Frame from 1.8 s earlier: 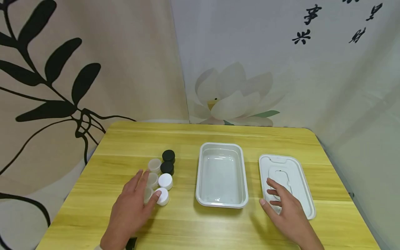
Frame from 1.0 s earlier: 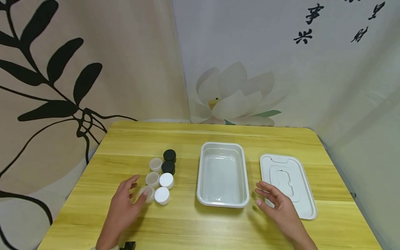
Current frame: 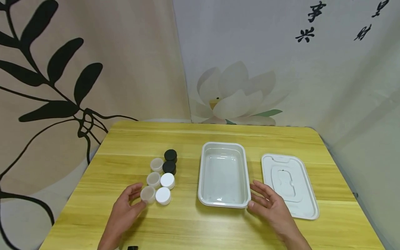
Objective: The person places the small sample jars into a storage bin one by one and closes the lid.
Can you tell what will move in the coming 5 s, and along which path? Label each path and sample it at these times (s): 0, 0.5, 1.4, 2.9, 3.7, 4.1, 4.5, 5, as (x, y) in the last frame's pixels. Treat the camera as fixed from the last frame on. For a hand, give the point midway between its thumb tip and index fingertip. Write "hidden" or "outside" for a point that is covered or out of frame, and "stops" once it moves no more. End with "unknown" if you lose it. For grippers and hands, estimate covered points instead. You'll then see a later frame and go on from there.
small translucent sample jar: (148, 194) (148, 194) (148, 194) (149, 194) (144, 189) (143, 186) (143, 180) (163, 167)
left hand: (143, 191) (144, 192) (145, 193) (145, 192) (141, 187) (140, 185) (141, 177) (160, 166)
right hand: (248, 192) (243, 191) (241, 190) stops

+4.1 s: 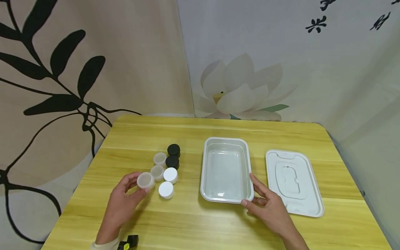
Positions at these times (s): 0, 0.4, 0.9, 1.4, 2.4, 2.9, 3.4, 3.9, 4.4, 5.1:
small translucent sample jar: (146, 181) (146, 175) (166, 163) (185, 155) (226, 150) (236, 150) (238, 151) (237, 154) stops
left hand: (143, 180) (144, 172) (163, 162) (182, 155) (222, 149) (231, 148) (233, 151) (232, 155) stops

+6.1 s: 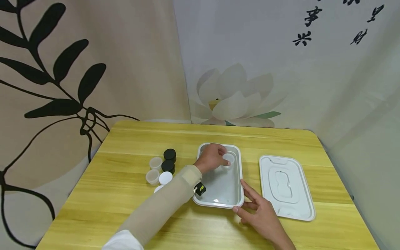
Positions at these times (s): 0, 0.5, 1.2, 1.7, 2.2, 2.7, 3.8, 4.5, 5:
left hand: (225, 157) (223, 152) (197, 145) (149, 150) (142, 172) (145, 175) (149, 174) stops

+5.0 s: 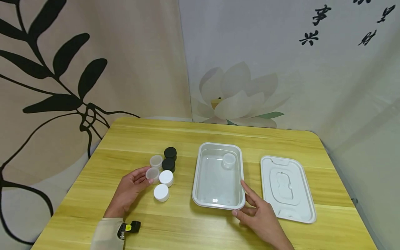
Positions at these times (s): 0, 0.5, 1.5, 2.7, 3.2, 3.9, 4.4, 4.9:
small translucent sample jar: (152, 175) (147, 171) (174, 156) (203, 154) (219, 154) (228, 158) (231, 163) (235, 167)
left hand: (149, 173) (141, 169) (170, 154) (198, 153) (214, 153) (223, 155) (227, 160) (231, 164)

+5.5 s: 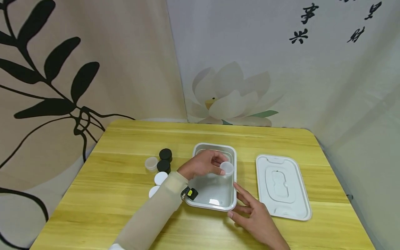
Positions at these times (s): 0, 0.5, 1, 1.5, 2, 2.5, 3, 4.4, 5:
left hand: (222, 167) (218, 172) (216, 172) (216, 170) (214, 161) (195, 149) (174, 150) (147, 163) (149, 162)

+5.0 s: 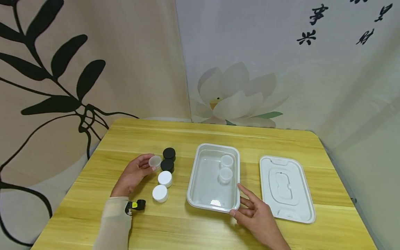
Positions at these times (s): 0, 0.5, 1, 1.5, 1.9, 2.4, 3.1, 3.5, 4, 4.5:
small translucent sample jar: (155, 162) (155, 163) (150, 159) (168, 155) (188, 159) (208, 167) (222, 176) (225, 179) (227, 185) (228, 189)
left hand: (152, 161) (152, 161) (146, 157) (164, 154) (185, 159) (205, 166) (218, 174) (221, 178) (224, 185) (224, 189)

